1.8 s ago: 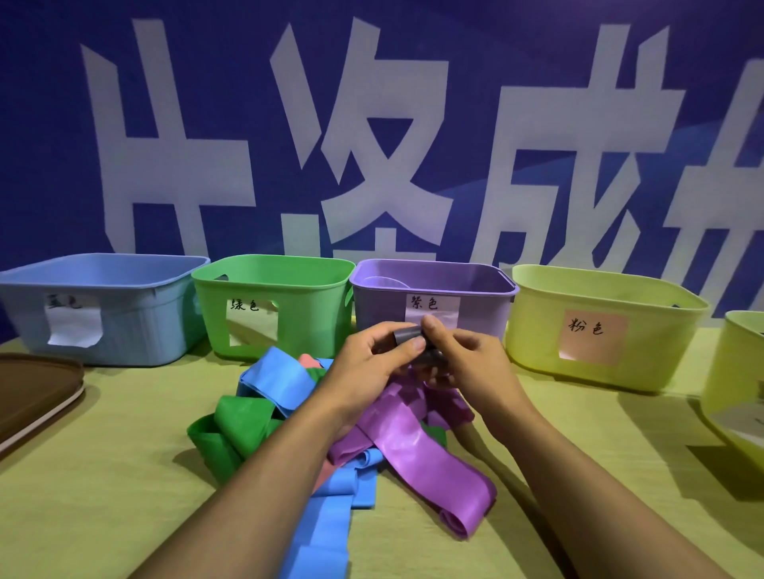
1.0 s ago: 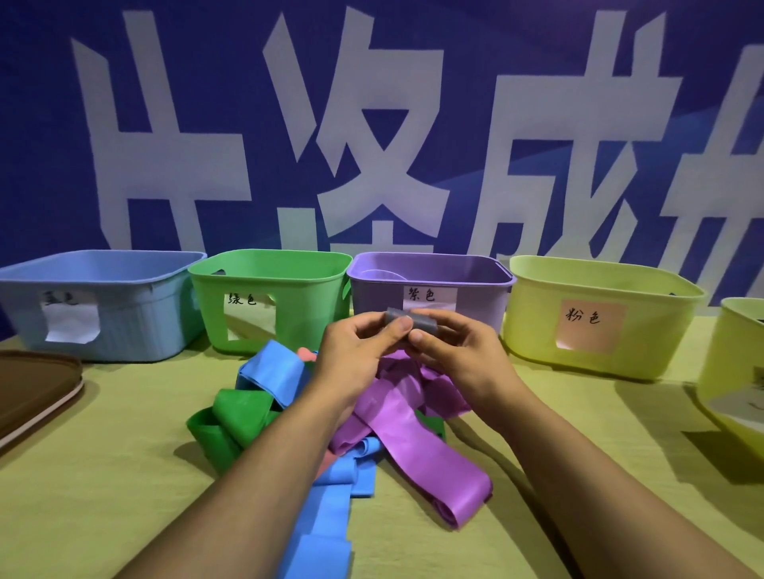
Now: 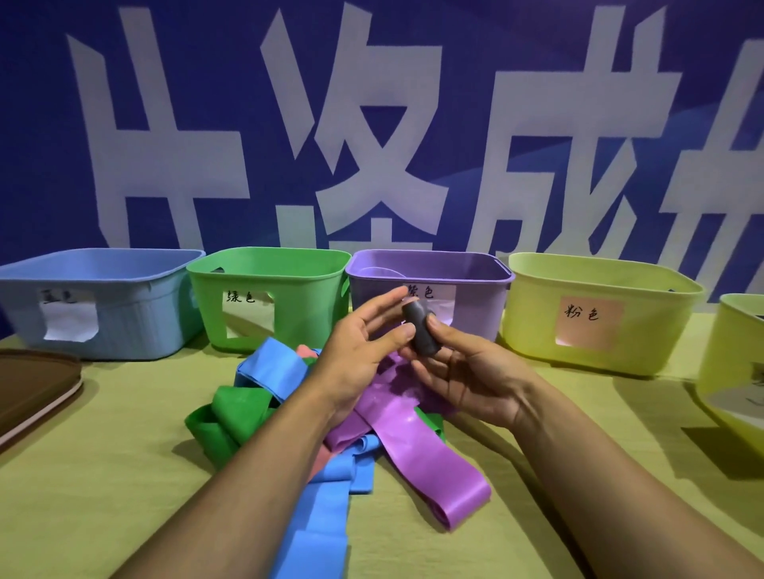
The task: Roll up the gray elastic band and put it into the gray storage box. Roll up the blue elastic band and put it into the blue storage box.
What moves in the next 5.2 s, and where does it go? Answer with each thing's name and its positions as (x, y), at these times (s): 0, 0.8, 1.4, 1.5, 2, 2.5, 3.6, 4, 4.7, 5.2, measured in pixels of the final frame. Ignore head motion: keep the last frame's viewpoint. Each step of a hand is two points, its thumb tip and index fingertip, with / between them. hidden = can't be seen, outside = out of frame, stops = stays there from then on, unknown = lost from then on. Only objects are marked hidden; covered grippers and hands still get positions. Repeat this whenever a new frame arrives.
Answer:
gray elastic band: (420, 327) (448, 326) (679, 245) (743, 249) hidden hidden hidden hidden hidden hidden
blue elastic band: (320, 513) (320, 513) (320, 513) (320, 513) (320, 513) (320, 513) outside outside (341, 444) (360, 385)
left hand: (410, 333)/(406, 293) (402, 314)/(406, 291) (572, 266)/(561, 249) (612, 260)/(602, 244) (731, 306)/(720, 288) (680, 314)/(675, 297) (322, 355)/(328, 336) (314, 372)/(325, 356) (343, 380)/(361, 369) (360, 264)/(354, 257)
right hand: (426, 323)/(403, 329) (444, 324)/(443, 321) (671, 235)/(666, 240) (732, 243)/(737, 249) outside outside outside outside (362, 371)/(342, 400) (352, 310)/(343, 308)

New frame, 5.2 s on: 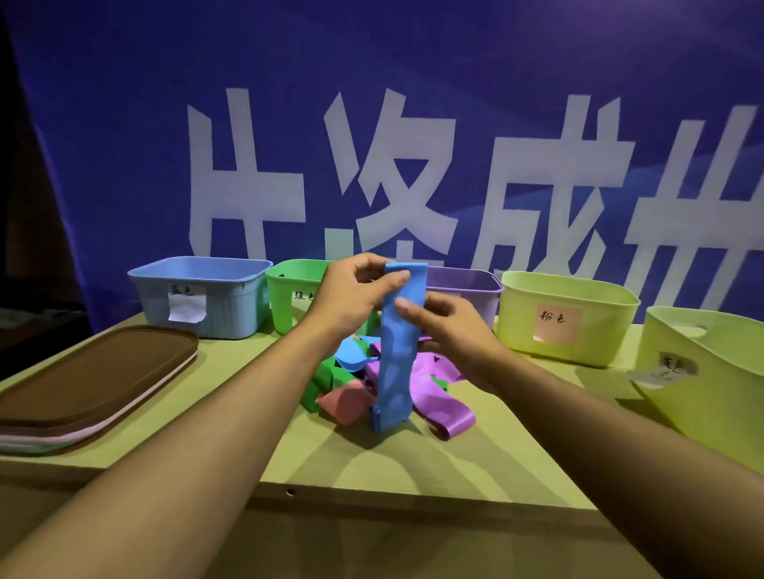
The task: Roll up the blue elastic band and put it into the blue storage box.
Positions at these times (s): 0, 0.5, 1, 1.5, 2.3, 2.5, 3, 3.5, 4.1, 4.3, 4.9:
blue elastic band: (399, 346) (416, 317) (389, 328) (425, 314) (447, 325) (455, 357) (419, 373) (417, 396) stops
left hand: (404, 275)/(401, 271) (408, 234)/(405, 224) (350, 232)/(344, 228) (435, 326)/(433, 290) (441, 192)/(445, 187) (442, 198)/(445, 187) (422, 292)/(424, 283) (415, 313)/(416, 300) (409, 310)/(409, 305) (409, 314)/(408, 304) (416, 317)/(414, 305)
right hand: (400, 299)/(391, 300) (409, 346)/(403, 339) (429, 393)/(429, 393) (456, 306)/(435, 291) (451, 224)/(450, 225) (441, 246)/(439, 250) (419, 316)/(419, 315) (424, 301)/(420, 305) (420, 311)/(419, 307) (420, 310)/(419, 304) (424, 311)/(420, 311)

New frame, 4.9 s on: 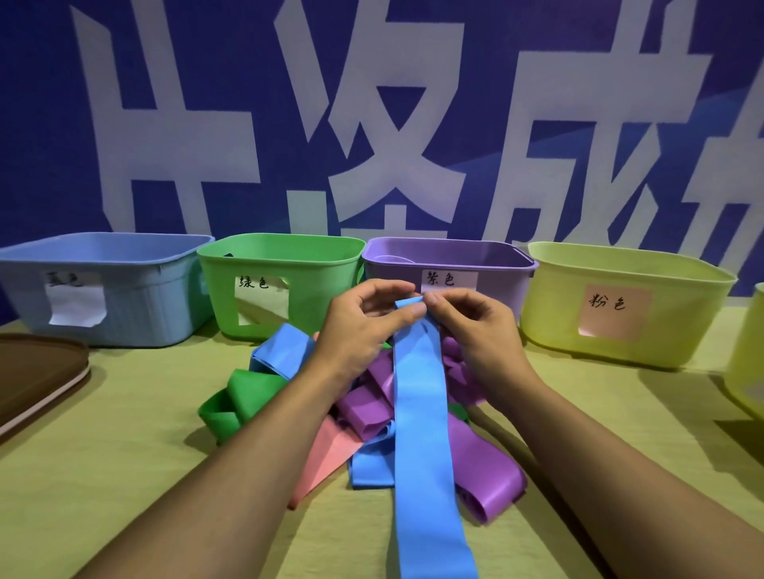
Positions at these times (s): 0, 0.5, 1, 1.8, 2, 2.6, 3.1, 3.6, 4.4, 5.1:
blue elastic band: (423, 439) (423, 436) (427, 437) (426, 435) (425, 432) (424, 419) (430, 409) (431, 395) (433, 373) (431, 360)
left hand: (418, 310)/(413, 292) (408, 288)/(410, 304) (408, 303)/(406, 302) (409, 300)/(410, 314) (408, 312)/(408, 309) (413, 321)/(407, 301) (413, 295)/(406, 331) (413, 311)/(411, 308) (409, 298)/(408, 307) (409, 286)/(414, 321)
right hand: (429, 300)/(423, 300) (433, 291)/(420, 310) (428, 310)/(421, 302) (421, 315)/(421, 304) (418, 319)/(418, 305) (425, 303)/(416, 319) (424, 316)/(415, 303) (424, 298)/(419, 320) (427, 307)/(421, 294) (426, 306)/(419, 303)

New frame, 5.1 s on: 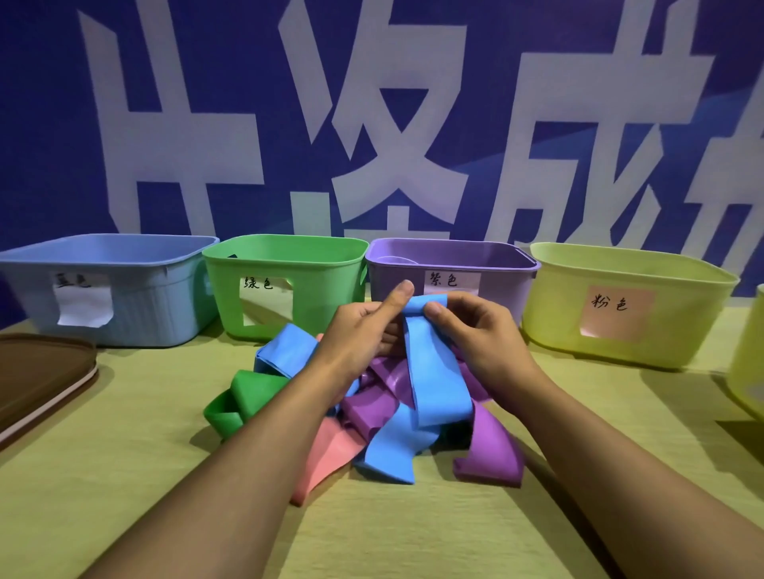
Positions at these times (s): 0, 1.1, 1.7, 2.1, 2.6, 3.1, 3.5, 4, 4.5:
blue elastic band: (434, 361) (424, 339) (421, 332) (420, 323) (420, 320) (417, 317) (419, 312) (423, 311) (408, 303)
left hand: (412, 287)/(417, 322) (417, 299)/(421, 323) (410, 297)/(418, 321) (424, 287)/(420, 322) (416, 308)/(423, 311) (420, 321)/(421, 311) (411, 302)/(415, 303) (412, 294)/(414, 311) (413, 305)/(400, 292)
right hand: (429, 307)/(422, 304) (431, 300)/(426, 301) (435, 293)/(424, 301) (432, 302)/(428, 301) (435, 289)/(424, 317) (428, 304)/(424, 315) (422, 312)/(418, 303) (425, 308)/(423, 297) (430, 306)/(424, 293)

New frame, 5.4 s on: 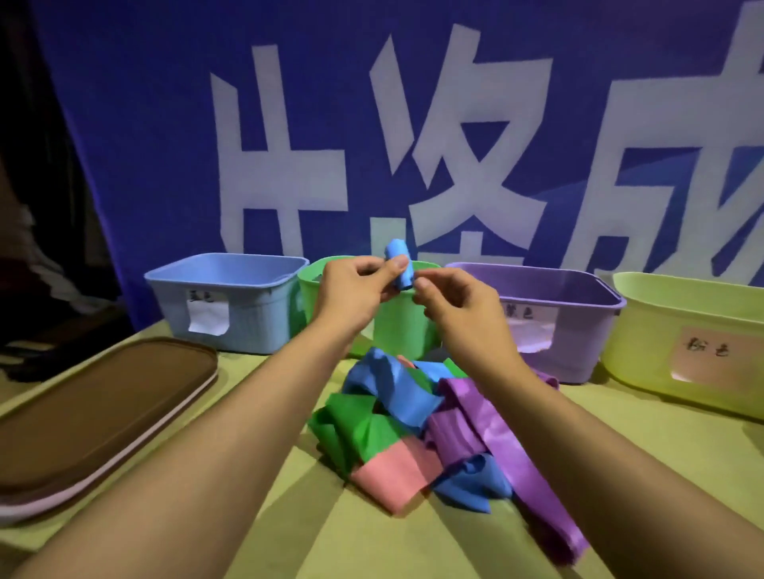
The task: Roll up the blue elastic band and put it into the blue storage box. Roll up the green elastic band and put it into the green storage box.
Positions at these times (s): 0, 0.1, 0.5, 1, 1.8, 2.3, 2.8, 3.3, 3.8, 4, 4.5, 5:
blue elastic band: (400, 264) (357, 257) (263, 259) hidden hidden hidden hidden hidden hidden hidden hidden hidden
green elastic band: (363, 425) (363, 425) (363, 425) (363, 425) (338, 408) (381, 351) (479, 322) (506, 345) (525, 365) (524, 389) (527, 416) (522, 437)
left hand: (403, 260)/(403, 273) (360, 254)/(358, 270) (270, 261)/(249, 269) (285, 274)/(256, 286) (355, 375)/(332, 401) (370, 276)/(371, 343) (412, 228)/(445, 342) (445, 234)/(464, 237) (491, 213)/(512, 214) (508, 244)/(525, 245) (518, 285)/(517, 280) (529, 341)/(526, 330)
right hand: (421, 282)/(415, 279) (384, 275)/(379, 273) (320, 279)/(316, 277) (346, 283)/(344, 287) (345, 406)/(385, 404) (399, 287)/(404, 303) (455, 259)/(448, 263) (498, 328)/(495, 327) (523, 493)/(528, 503) (519, 509)/(561, 557) (568, 279)/(552, 302) (544, 317)/(530, 336)

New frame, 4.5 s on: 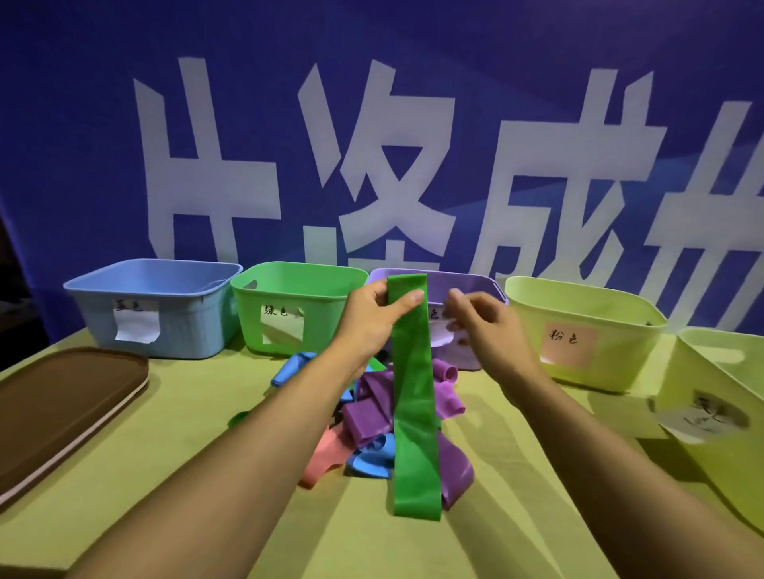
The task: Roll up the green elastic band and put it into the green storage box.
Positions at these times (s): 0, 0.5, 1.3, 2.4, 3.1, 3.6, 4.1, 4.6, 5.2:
green elastic band: (414, 400) (415, 423) stops
left hand: (419, 296)/(418, 291) (431, 339)/(428, 331) (413, 320)/(419, 337) (413, 336)/(422, 320) (419, 338)/(422, 324) (414, 333)/(416, 324) (415, 337)/(414, 322) (413, 327)/(414, 324) (412, 337)/(411, 324)
right hand: (452, 292)/(443, 309) (439, 320)/(430, 336) (430, 329)/(427, 329) (437, 325)/(429, 324) (431, 329)/(427, 329) (428, 329)/(424, 325) (430, 329)/(425, 328) (428, 332)/(425, 326) (424, 339)/(420, 333)

